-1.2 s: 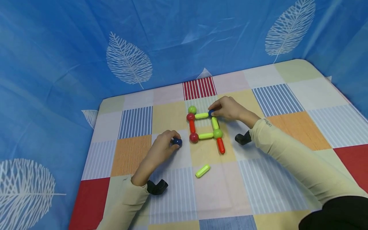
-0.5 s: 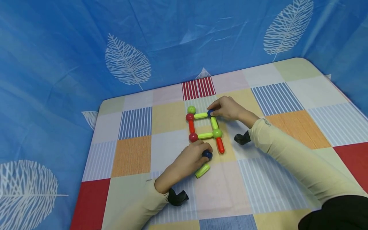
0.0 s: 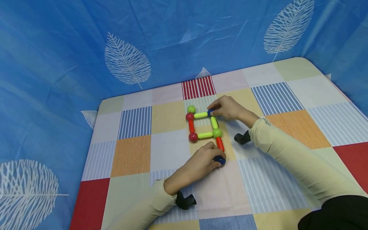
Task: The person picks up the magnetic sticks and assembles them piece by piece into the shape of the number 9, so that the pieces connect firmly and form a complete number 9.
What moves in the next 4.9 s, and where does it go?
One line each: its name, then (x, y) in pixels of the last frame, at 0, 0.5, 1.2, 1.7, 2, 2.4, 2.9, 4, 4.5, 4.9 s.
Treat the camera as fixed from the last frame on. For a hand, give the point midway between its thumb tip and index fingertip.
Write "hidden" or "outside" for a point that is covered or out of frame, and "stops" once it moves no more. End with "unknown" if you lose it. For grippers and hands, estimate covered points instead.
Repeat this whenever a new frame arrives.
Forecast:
lime green magnetic stick: hidden hidden hidden hidden hidden (202, 171) (199, 163) (206, 159) (209, 159) (210, 159)
left hand: (225, 163) (227, 160) (227, 160) (226, 160) (216, 159) (207, 172) (201, 165) (210, 160) (214, 161) (214, 161)

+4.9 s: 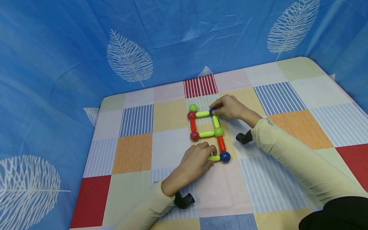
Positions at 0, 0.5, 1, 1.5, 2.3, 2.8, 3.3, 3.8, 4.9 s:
green magnetic ball: (193, 108) (193, 108) (193, 108) (193, 107) (183, 108) (168, 123) (173, 145) (193, 160) hidden
left hand: (216, 161) (212, 160) (207, 127) (199, 103) (188, 107) (174, 123) (179, 146) (199, 161) unknown

